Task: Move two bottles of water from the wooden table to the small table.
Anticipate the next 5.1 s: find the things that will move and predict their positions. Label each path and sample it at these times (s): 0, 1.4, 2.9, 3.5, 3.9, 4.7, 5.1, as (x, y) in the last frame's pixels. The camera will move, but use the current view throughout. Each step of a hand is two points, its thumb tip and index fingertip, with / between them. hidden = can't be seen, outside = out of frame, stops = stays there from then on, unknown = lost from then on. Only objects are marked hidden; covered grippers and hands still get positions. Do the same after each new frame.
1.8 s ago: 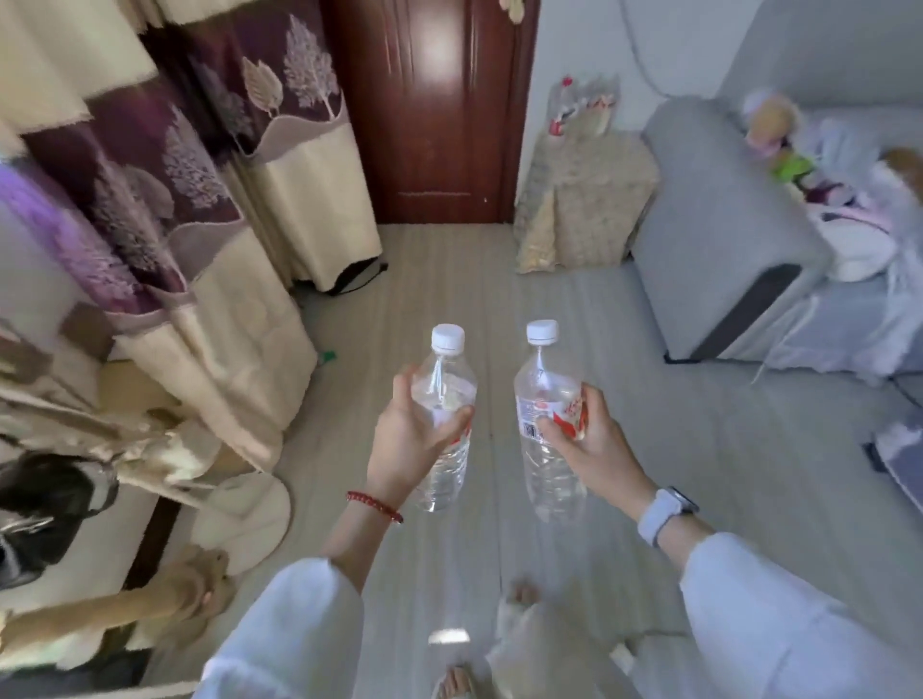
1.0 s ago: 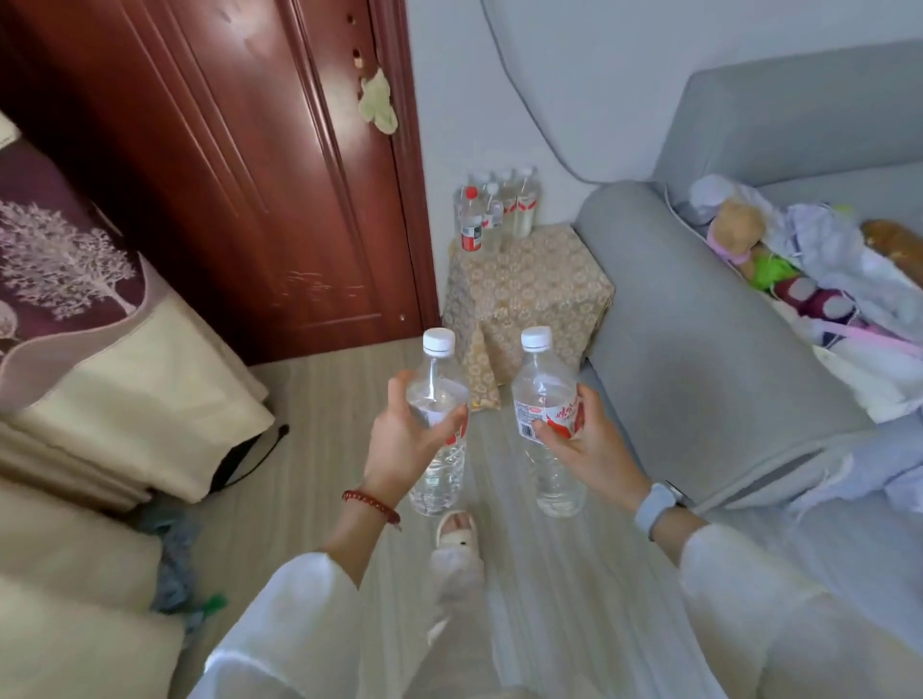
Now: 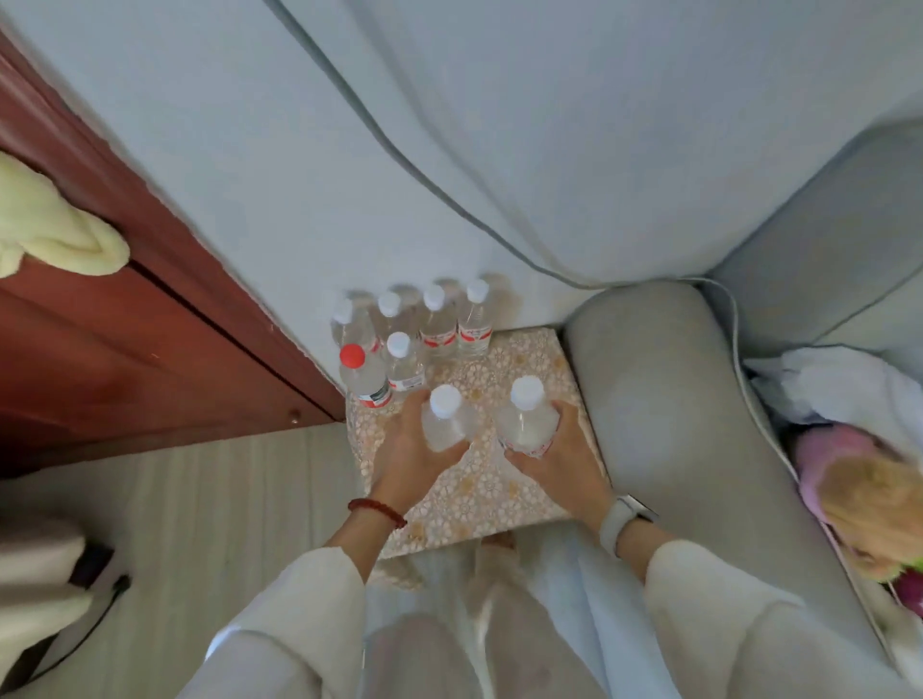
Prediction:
white-capped water bottle with red label: (448, 421) (449, 376) hidden hidden hidden hidden hidden
white-capped water bottle with red label: (526, 418) (493, 377) hidden hidden hidden hidden hidden
left hand: (470, 444)/(433, 392) (452, 360)/(450, 337) outside unknown
right hand: (499, 452)/(540, 406) (487, 354)/(499, 339) outside unknown

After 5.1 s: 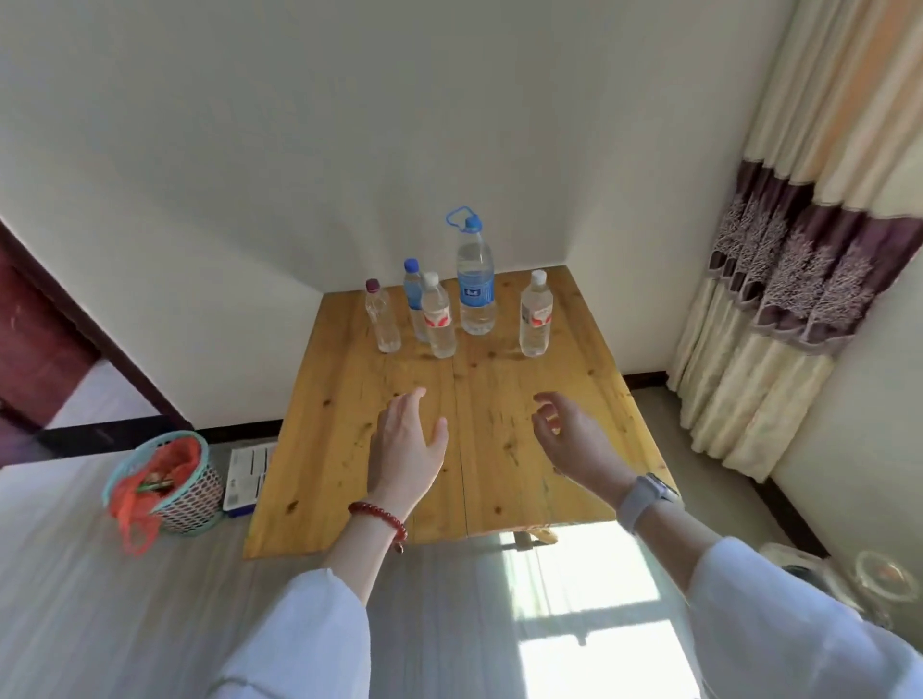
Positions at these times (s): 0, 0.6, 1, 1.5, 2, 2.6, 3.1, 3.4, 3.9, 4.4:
white-capped water bottle with red label: (438, 316) (438, 316) (438, 312) (474, 340) (636, 610) hidden hidden hidden hidden hidden
white-capped water bottle with red label: (535, 314) (535, 314) (536, 314) (526, 369) outside hidden hidden hidden hidden hidden
left hand: (442, 415)/(422, 384) (451, 318)/(419, 298) (452, 315)/(427, 292) (482, 337)/(468, 307) (649, 647)/(673, 559) unknown
right hand: (533, 413)/(534, 397) (521, 320)/(557, 308) (519, 312)/(548, 307) (511, 357)/(541, 348) outside unknown

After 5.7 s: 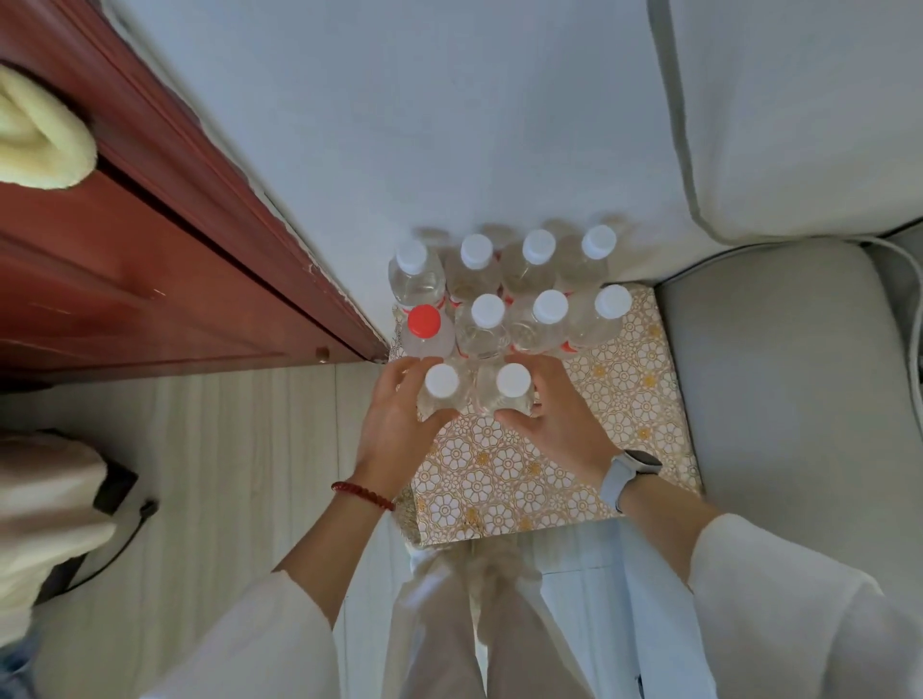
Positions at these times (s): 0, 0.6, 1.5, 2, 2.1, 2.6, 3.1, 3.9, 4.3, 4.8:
left hand: (455, 411)/(438, 359) (443, 407)/(435, 361) (312, 451)/(279, 399) unknown
right hand: (496, 410)/(508, 355) (486, 399)/(495, 352) (411, 416)/(413, 398) unknown

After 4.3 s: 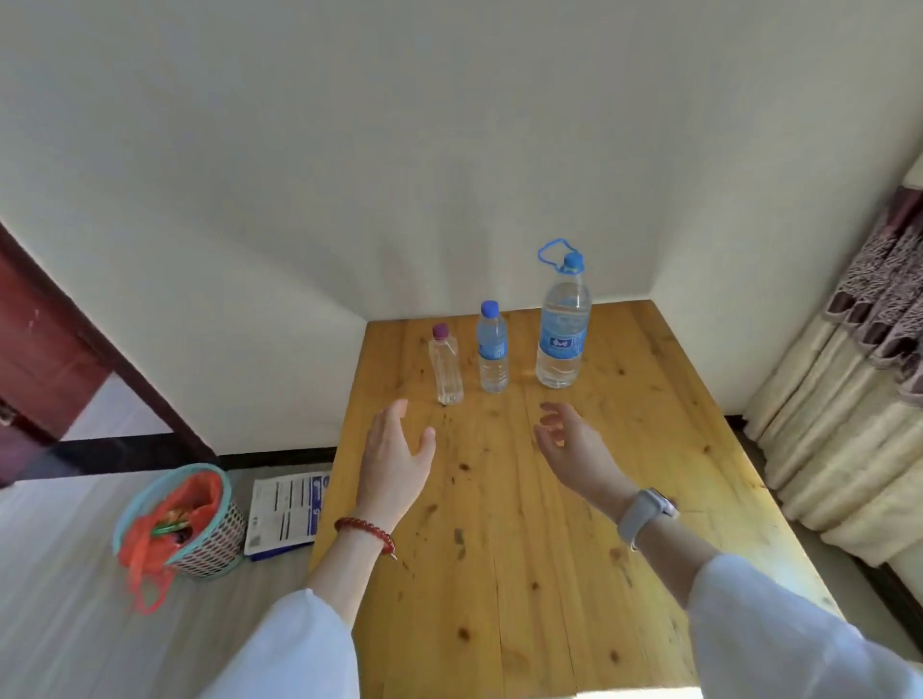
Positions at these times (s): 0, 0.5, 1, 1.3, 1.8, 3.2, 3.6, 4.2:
purple-capped clear bottle: (446, 365) (446, 365) (441, 356) (454, 400) (736, 695) hidden hidden hidden
small blue-capped bottle with blue label: (492, 347) (492, 347) (491, 349) (513, 400) outside hidden hidden hidden
left hand: (432, 424)/(405, 393) (455, 365)/(426, 344) (455, 356)/(435, 335) (467, 385)/(457, 375) outside/(788, 669) unknown
right hand: (534, 424)/(539, 402) (488, 353)/(516, 331) (480, 354)/(496, 339) (503, 397)/(520, 386) outside unknown

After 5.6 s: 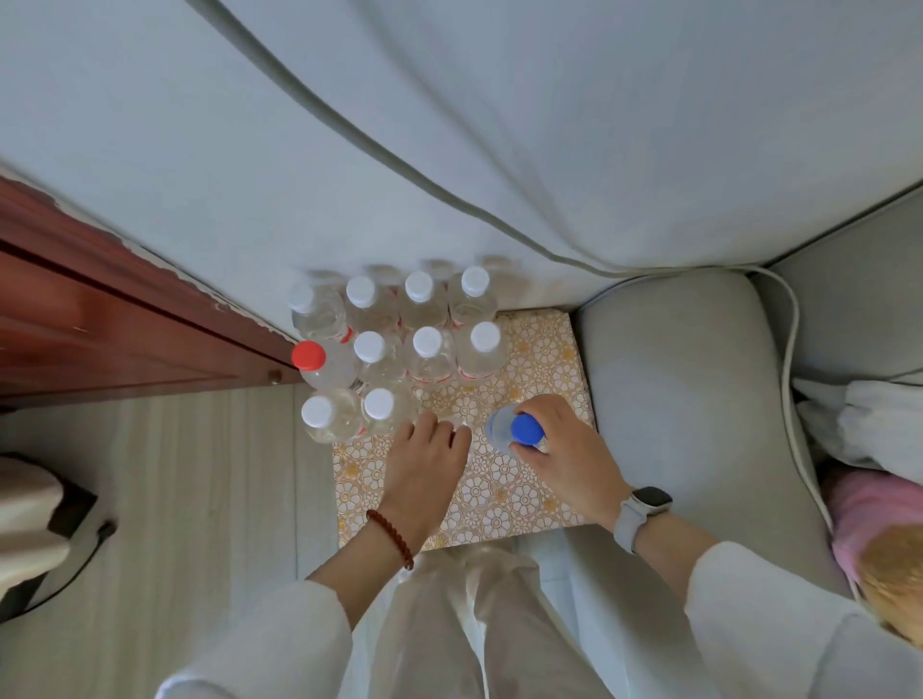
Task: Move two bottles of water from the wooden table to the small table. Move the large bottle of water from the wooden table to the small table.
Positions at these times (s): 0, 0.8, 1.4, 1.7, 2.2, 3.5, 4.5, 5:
small blue-capped bottle with blue label: (513, 429) (486, 402) (488, 399) (484, 391) stops
left hand: (432, 476)/(446, 456) (428, 419)/(432, 402) (427, 430)/(422, 386) (255, 452)/(226, 411) unknown
right hand: (513, 439)/(518, 411) (487, 415)/(479, 386) (489, 409)/(495, 365) (339, 422)/(332, 387) unknown

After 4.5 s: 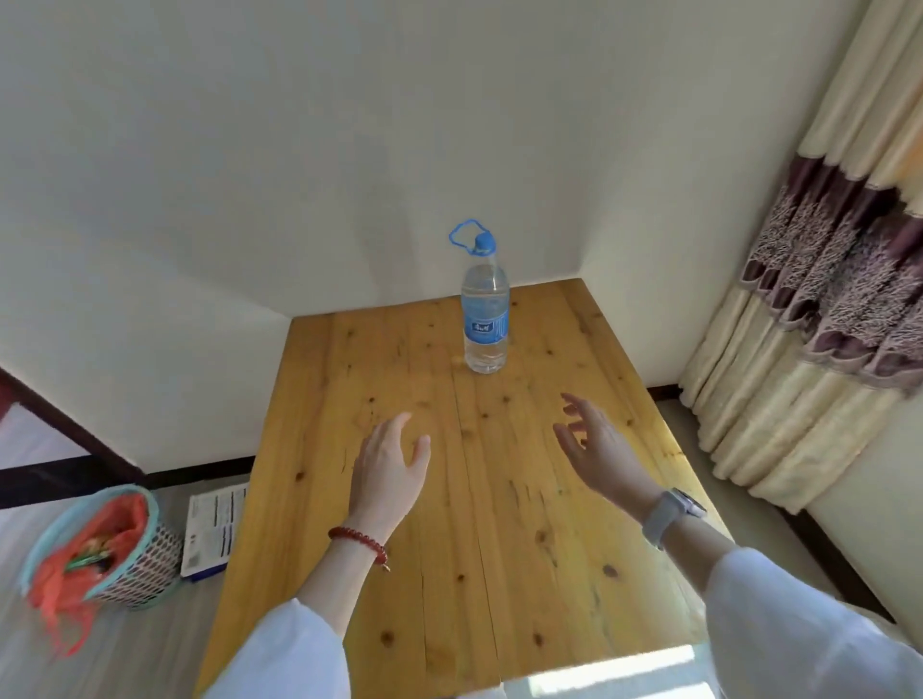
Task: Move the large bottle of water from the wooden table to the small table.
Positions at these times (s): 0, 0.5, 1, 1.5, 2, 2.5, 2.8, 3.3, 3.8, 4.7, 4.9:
large water bottle with blue handle: (485, 306) (486, 301) (494, 325) (564, 518) hidden hidden hidden hidden hidden hidden hidden
left hand: (427, 428)/(410, 405) (474, 303)/(460, 286) (486, 319)/(492, 316) (568, 505)/(566, 499) unknown
right hand: (551, 421)/(558, 389) (492, 320)/(508, 298) (502, 328)/(502, 325) (591, 510)/(606, 515) unknown

